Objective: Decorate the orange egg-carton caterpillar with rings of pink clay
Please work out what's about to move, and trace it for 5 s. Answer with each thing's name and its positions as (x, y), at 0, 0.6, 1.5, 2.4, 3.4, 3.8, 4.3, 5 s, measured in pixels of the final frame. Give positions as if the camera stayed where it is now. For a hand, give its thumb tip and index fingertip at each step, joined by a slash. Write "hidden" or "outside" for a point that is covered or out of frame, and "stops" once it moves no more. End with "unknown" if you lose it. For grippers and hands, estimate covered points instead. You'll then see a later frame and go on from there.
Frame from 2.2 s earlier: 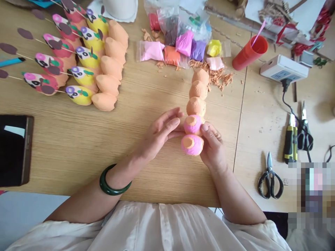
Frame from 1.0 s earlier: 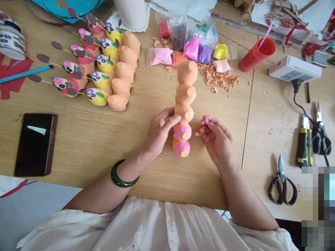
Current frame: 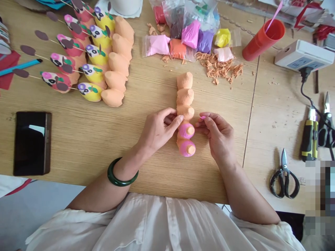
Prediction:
small piece of pink clay: (203, 118) (199, 124) (196, 126) (193, 124) (195, 126) (193, 129) (188, 123) (191, 121)
left hand: (187, 116)/(180, 120) (197, 129)/(202, 116) (201, 133)/(196, 122) (195, 131)/(203, 121) (201, 134)/(202, 124) (194, 125)/(196, 124) (198, 129)/(202, 128) (193, 122)/(200, 120)
right hand: (203, 114)/(201, 117) (199, 125)/(203, 118) (197, 129)/(197, 128) (195, 131)/(193, 135) (196, 130)/(190, 136) (191, 134)/(188, 133) (193, 132)/(188, 142) (195, 127)/(192, 136)

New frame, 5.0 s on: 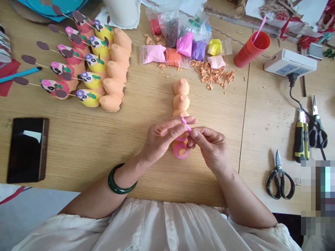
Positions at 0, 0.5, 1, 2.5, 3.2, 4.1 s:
small piece of pink clay: (186, 125) (184, 124) (184, 123) (187, 123) (182, 121) (182, 116)
left hand: (187, 126)/(195, 124) (192, 129)/(193, 123) (188, 125)/(190, 117) (184, 121)/(183, 126) (175, 118)/(178, 126) (174, 119)/(182, 114)
right hand: (190, 131)/(187, 139) (188, 133)/(185, 138) (192, 127)/(189, 140) (188, 124)/(189, 126) (189, 124)/(185, 122) (189, 117)/(187, 117)

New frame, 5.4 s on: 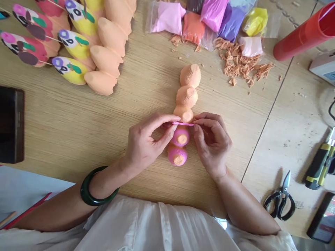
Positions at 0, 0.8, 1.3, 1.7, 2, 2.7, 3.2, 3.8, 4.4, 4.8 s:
small piece of pink clay: (184, 124) (183, 123) (182, 125) (182, 125) (183, 125) (181, 124) (182, 123) (182, 122) (187, 116) (186, 116)
left hand: (175, 125)/(180, 123) (173, 122)/(176, 121) (171, 125)/(175, 124) (173, 123)/(175, 121) (173, 121)/(172, 120) (173, 120)/(170, 119) (172, 119)/(172, 119) (171, 117)/(174, 117) (175, 114)/(174, 110) (170, 115)/(170, 107)
right hand: (195, 126)/(192, 125) (194, 122)/(192, 120) (193, 124)/(191, 124) (193, 122)/(193, 120) (192, 122)/(192, 121) (193, 125)/(190, 122) (196, 121)/(189, 121) (192, 120)/(192, 120) (203, 120)/(197, 114) (204, 120)/(195, 112)

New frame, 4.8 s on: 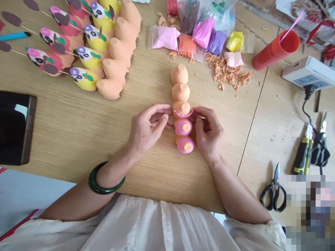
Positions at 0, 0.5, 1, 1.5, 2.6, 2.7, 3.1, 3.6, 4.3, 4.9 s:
orange egg-carton strip with pink rings: (182, 109) (179, 114) (192, 118) (187, 123) (190, 128) (190, 128) (188, 132) stops
small piece of pink clay: (184, 116) (182, 118) (192, 121) (191, 129) (193, 134) (193, 135) (192, 139) (191, 140) (193, 142) (195, 142)
left hand: (170, 115)/(170, 109) (175, 117)/(175, 106) (183, 116)/(184, 116) (188, 117)/(179, 123) (189, 126)/(180, 131) (189, 127)/(181, 132) (191, 131)/(184, 137) (189, 128)/(180, 138) (193, 137)/(184, 137) (194, 138)/(183, 141)
right hand: (200, 118)/(192, 112) (196, 121)/(188, 114) (206, 127)/(205, 115) (199, 132)/(200, 123) (209, 129)/(204, 124) (211, 126)/(199, 126) (198, 142)/(194, 131) (194, 142)/(194, 131) (194, 141)/(193, 134) (194, 140)/(195, 134)

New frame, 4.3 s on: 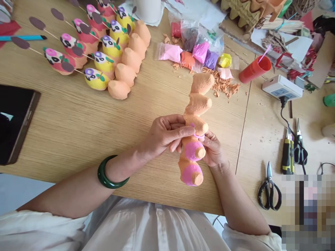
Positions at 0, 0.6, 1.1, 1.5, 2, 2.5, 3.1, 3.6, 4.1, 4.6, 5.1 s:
orange egg-carton strip with pink rings: (195, 126) (194, 127) (194, 126) (196, 123) (199, 127) (194, 131) (193, 131) (192, 133) (189, 134) stops
small piece of pink clay: (198, 137) (199, 137) (200, 135) (199, 131) (203, 133) (200, 137) (199, 135) (197, 135) (195, 136) (194, 132) (192, 133)
left hand: (202, 127)/(190, 132) (202, 130)/(189, 136) (199, 129)/(192, 133) (196, 119)/(191, 133) (199, 135)/(205, 118) (196, 141)/(205, 122) (198, 135)/(205, 122) (197, 139)/(202, 125) (196, 142)/(198, 126) (196, 138)/(200, 121) (194, 138)/(202, 111)
right hand: (198, 136)/(195, 132) (198, 136)/(197, 133) (197, 135)/(199, 132) (201, 132)/(202, 129) (203, 131)/(201, 130) (201, 136)/(199, 136) (198, 138)/(199, 137) (198, 135)/(198, 139) (196, 133)/(196, 143) (194, 136)/(193, 139) (193, 138)/(192, 143)

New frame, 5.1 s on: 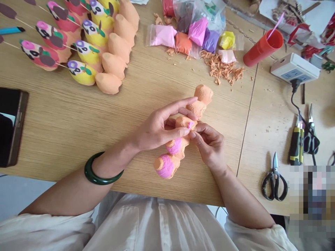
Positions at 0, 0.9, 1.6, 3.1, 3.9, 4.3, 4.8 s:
small piece of pink clay: (190, 126) (191, 125) (195, 127) (193, 126) (190, 127) (188, 127) (185, 134)
left hand: (192, 132)/(200, 102) (192, 134)/(205, 94) (192, 138)/(203, 95) (190, 136)/(200, 90) (197, 132)/(196, 98) (197, 130)/(200, 107) (195, 124)/(198, 109)
right hand: (190, 132)/(190, 137) (191, 131)/(191, 136) (198, 129)/(199, 125) (198, 125)/(190, 128) (194, 131)/(194, 135) (190, 132)/(191, 138) (189, 134)/(190, 139)

